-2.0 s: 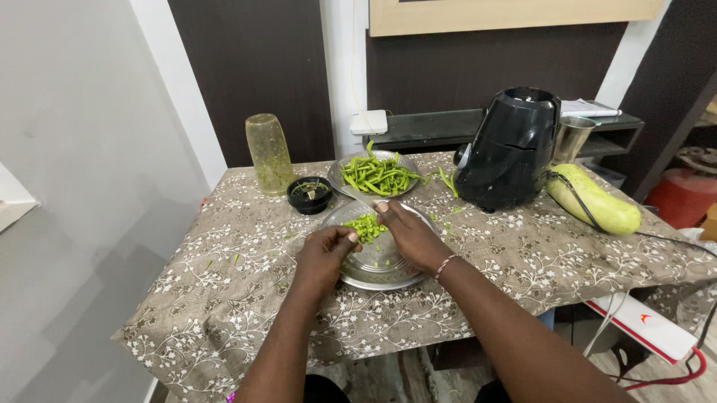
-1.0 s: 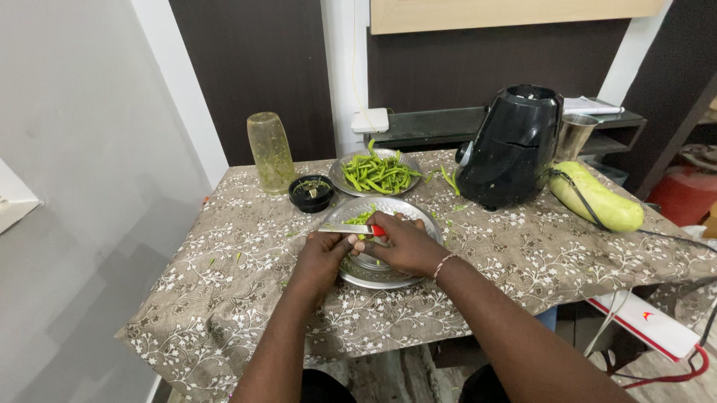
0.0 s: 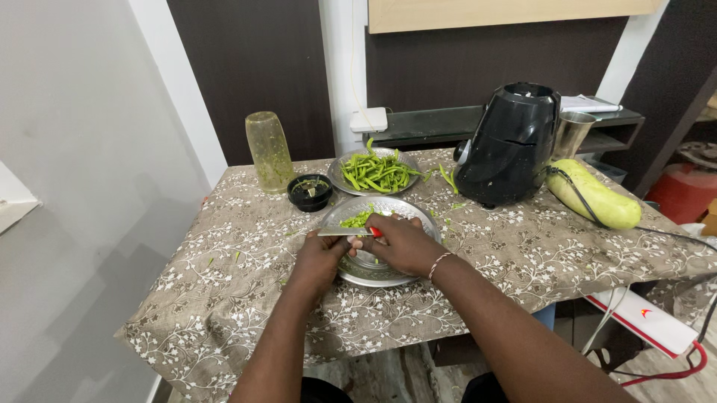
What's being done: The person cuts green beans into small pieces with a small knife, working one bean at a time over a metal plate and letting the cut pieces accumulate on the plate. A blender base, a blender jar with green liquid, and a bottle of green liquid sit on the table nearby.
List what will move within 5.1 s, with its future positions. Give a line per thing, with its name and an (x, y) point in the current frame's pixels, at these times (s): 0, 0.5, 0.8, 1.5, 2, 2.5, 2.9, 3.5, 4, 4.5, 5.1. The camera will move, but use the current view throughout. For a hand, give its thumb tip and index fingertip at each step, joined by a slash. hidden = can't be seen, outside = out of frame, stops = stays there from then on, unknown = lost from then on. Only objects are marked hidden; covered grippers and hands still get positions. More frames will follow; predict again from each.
small knife with red handle: (365, 232) (365, 233) (371, 220) (379, 208) (368, 223) (379, 222) (381, 219) (374, 230) stops
left hand: (351, 240)/(356, 241) (350, 242)/(350, 241) (356, 239)/(358, 238) (359, 239)/(356, 231) (356, 239)/(358, 232) (365, 245)/(362, 242) (362, 245)/(361, 235) (363, 243)/(352, 245) (354, 245)/(349, 241) stops
right hand: (356, 245)/(375, 241) (356, 245)/(374, 242) (359, 250)/(374, 220) (369, 229)/(386, 206) (360, 243)/(371, 222) (370, 231)/(375, 229) (375, 229)/(378, 225) (370, 247)/(368, 233) (369, 250)/(371, 242) (363, 251)/(369, 243) (364, 247)/(367, 241)

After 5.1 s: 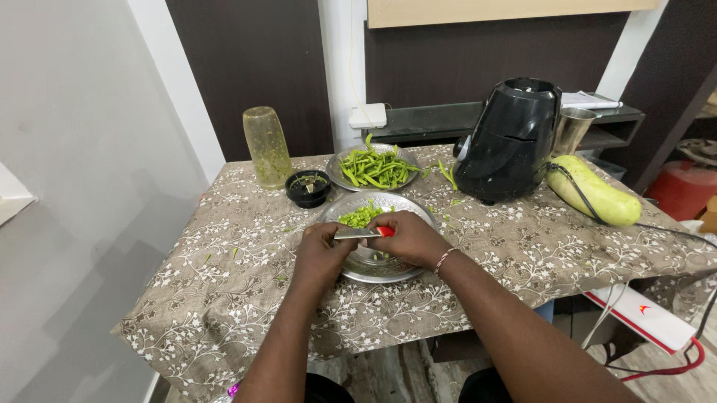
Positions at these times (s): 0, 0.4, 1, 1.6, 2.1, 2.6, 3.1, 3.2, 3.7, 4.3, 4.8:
small knife with red handle: (373, 232) (378, 227) (375, 208) (362, 225) (362, 234) (367, 211) (375, 208) (373, 209) (363, 224) (362, 228) (366, 220)
right hand: (363, 245)/(367, 239) (365, 241)/(366, 228) (377, 218)/(379, 217) (352, 251)/(370, 234) (350, 251)/(376, 247) (367, 239)/(371, 222) (364, 223)/(389, 227) (364, 229)/(383, 219) (358, 243)/(375, 238) (355, 244)/(380, 245) (357, 247)/(376, 236)

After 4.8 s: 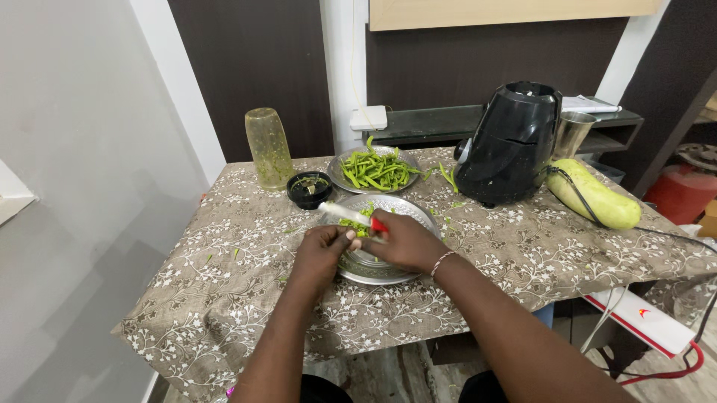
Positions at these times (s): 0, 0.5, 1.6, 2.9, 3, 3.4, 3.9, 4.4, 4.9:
small knife with red handle: (366, 221) (373, 220) (368, 226) (373, 216) (373, 217) (368, 222) (381, 203) (363, 222) (362, 227)
green bean: (360, 234) (363, 232) (360, 236) (366, 242) (368, 249) (362, 248) (359, 236) stops
left hand: (355, 235)/(358, 239) (354, 236)/(357, 232) (355, 239)/(352, 244) (364, 251)/(357, 249) (364, 241)/(358, 247) (360, 240)/(358, 247) (355, 235)/(354, 234) stops
right hand: (357, 247)/(377, 237) (368, 238)/(369, 231) (372, 245)/(373, 240) (368, 238)/(369, 234) (367, 238)/(369, 234) (372, 243)/(371, 239) (366, 229)/(378, 223) (353, 242)/(370, 223) (352, 247)/(368, 234)

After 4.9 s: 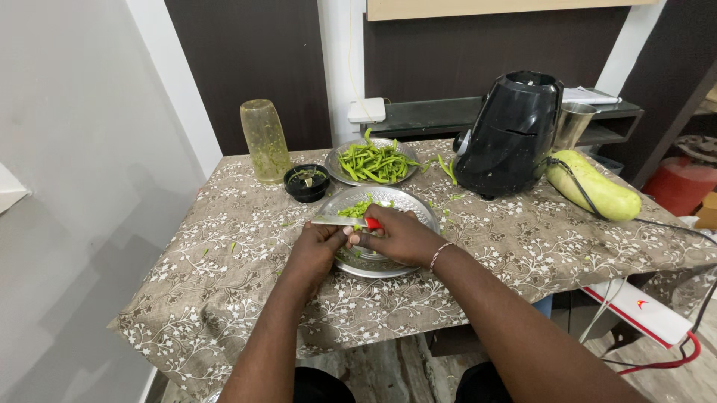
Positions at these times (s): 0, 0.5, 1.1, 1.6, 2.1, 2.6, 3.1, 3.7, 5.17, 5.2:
small knife with red handle: (361, 222) (364, 220) (366, 201) (364, 213) (362, 220) (361, 225) (364, 217) (374, 210) (383, 221) (383, 221)
green bean: (356, 228) (355, 229) (356, 226) (357, 226) (355, 227) (355, 230) (357, 229) (361, 230) (363, 242) (364, 242)
left hand: (349, 229)/(357, 235) (351, 230)/(353, 238) (354, 229)/(355, 232) (354, 233)/(357, 227) (347, 229)/(354, 229) (346, 231)/(350, 226) (349, 230)/(355, 230) (359, 237)/(356, 235) stops
right hand: (350, 241)/(367, 229) (351, 247)/(373, 230) (371, 203)/(378, 219) (351, 235)/(373, 217) (350, 238)/(374, 233) (348, 241)/(376, 239) (353, 245)/(374, 231) (365, 226)/(369, 227) (366, 234)/(365, 227) (366, 235)/(366, 228)

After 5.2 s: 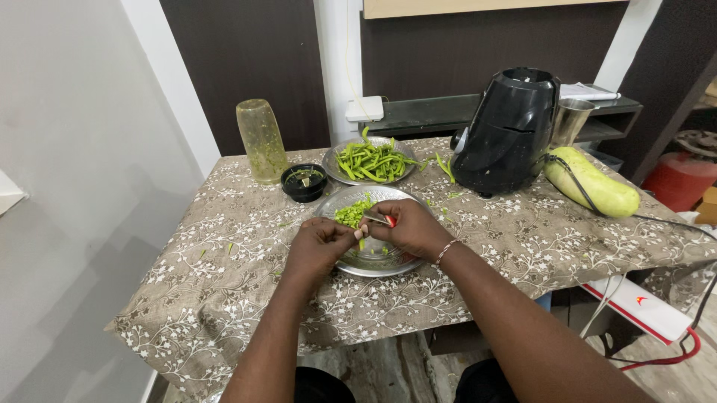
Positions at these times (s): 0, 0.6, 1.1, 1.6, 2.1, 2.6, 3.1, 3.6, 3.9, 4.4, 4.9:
small knife with red handle: (381, 219) (373, 231) (369, 235) (446, 185) (387, 187) (359, 207) (362, 220) (361, 223) (361, 226) (362, 219) (372, 218)
green bean: (362, 241) (358, 244) (359, 230) (350, 219) (346, 220) (350, 225) (353, 229) (353, 231) (354, 234) (353, 230) (360, 230)
left hand: (360, 236)/(354, 242) (354, 240)/(348, 237) (349, 230)/(350, 230) (348, 224)/(349, 218) (343, 225)/(347, 214) (345, 227)/(350, 223) (346, 229)/(343, 222) (344, 233)/(340, 224) (341, 237)/(336, 223) (344, 233)/(340, 226) (356, 235)/(356, 237)
right hand: (364, 233)/(364, 226) (365, 247)/(367, 233) (365, 248)/(368, 232) (429, 185)/(443, 185) (367, 198)/(406, 169) (363, 213)/(368, 215) (349, 245)/(364, 228) (346, 245)/(367, 231) (347, 247)/(366, 233) (350, 247)/(368, 226) (368, 236)/(368, 223)

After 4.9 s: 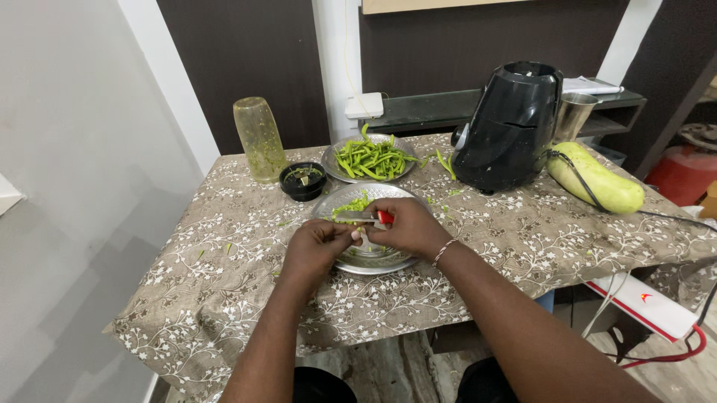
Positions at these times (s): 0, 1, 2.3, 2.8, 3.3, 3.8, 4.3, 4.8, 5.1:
small knife with red handle: (372, 217) (375, 215) (370, 198) (362, 214) (359, 225) (359, 217) (369, 212) (367, 222) (369, 220)
left hand: (356, 235)/(356, 237) (356, 235)/(356, 237) (348, 230)/(349, 224) (347, 229)/(351, 236) (343, 233)/(331, 222) (348, 234)/(353, 234) stops
right hand: (368, 236)/(368, 223) (366, 239)/(365, 230) (374, 207)/(381, 194) (364, 233)/(367, 216) (349, 242)/(367, 231) (350, 245)/(366, 226) (366, 230)/(364, 221) (366, 241)/(374, 226) (366, 241)/(378, 228)

